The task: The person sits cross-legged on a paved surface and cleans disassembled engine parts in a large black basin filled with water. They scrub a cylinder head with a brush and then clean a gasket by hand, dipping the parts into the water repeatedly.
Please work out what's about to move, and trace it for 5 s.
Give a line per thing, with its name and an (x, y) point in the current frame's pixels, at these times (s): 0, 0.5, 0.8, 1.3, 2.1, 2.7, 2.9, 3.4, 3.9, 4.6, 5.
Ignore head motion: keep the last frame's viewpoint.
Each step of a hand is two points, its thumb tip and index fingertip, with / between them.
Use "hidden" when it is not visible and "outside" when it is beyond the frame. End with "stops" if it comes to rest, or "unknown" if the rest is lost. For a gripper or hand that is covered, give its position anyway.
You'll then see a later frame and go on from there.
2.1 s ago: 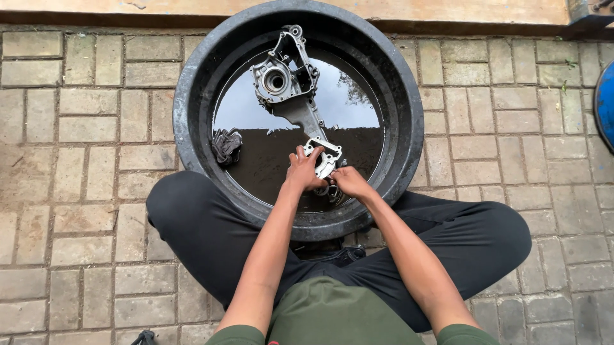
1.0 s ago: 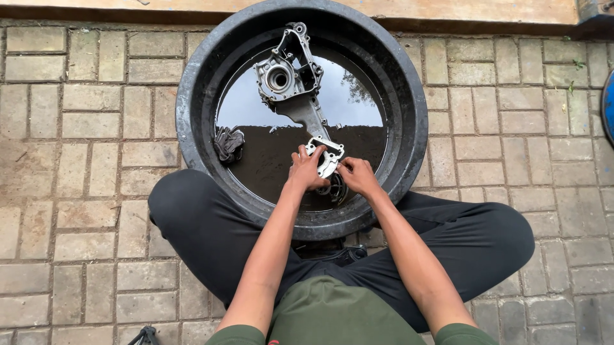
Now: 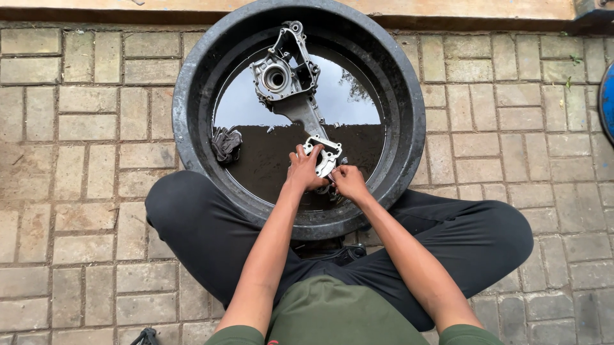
right hand: (333, 172)/(329, 178) (336, 164)/(335, 169) (335, 167)/(334, 173) (337, 164)/(336, 169) (335, 169)/(335, 175) (335, 167)/(336, 172) stops

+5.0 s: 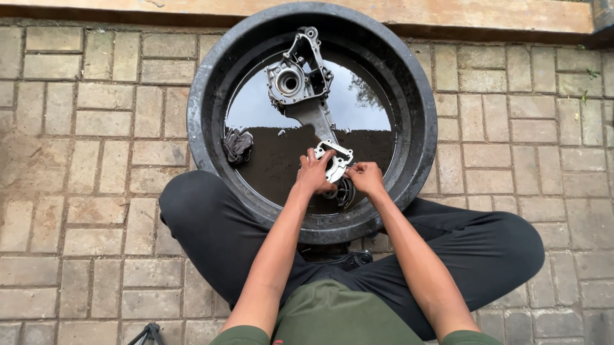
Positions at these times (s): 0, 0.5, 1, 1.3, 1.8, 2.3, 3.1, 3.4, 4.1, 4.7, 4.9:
right hand: (345, 172)/(346, 175) (341, 176)/(342, 180) (344, 175)/(346, 177) (341, 176)/(342, 178) (344, 176)/(346, 179) (346, 171)/(349, 175) (347, 172)/(348, 177) (346, 172)/(347, 176) (347, 179)/(349, 175) (347, 184)/(344, 178) (350, 180)/(347, 176)

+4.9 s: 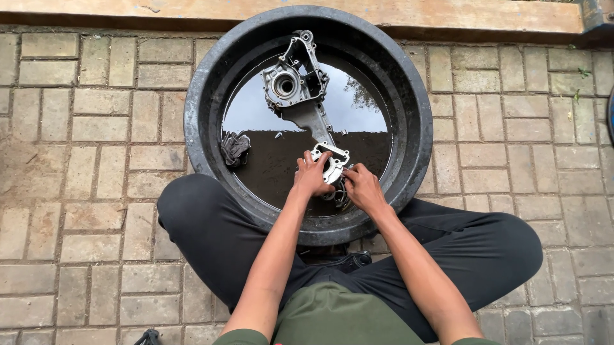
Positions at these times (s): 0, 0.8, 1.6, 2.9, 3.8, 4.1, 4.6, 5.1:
right hand: (348, 180)/(344, 176) (351, 175)/(346, 173) (350, 176)/(349, 172) (344, 181)/(339, 181) (342, 180)/(342, 187) (346, 175)/(346, 184) (342, 178)/(340, 188) (350, 168)/(347, 178)

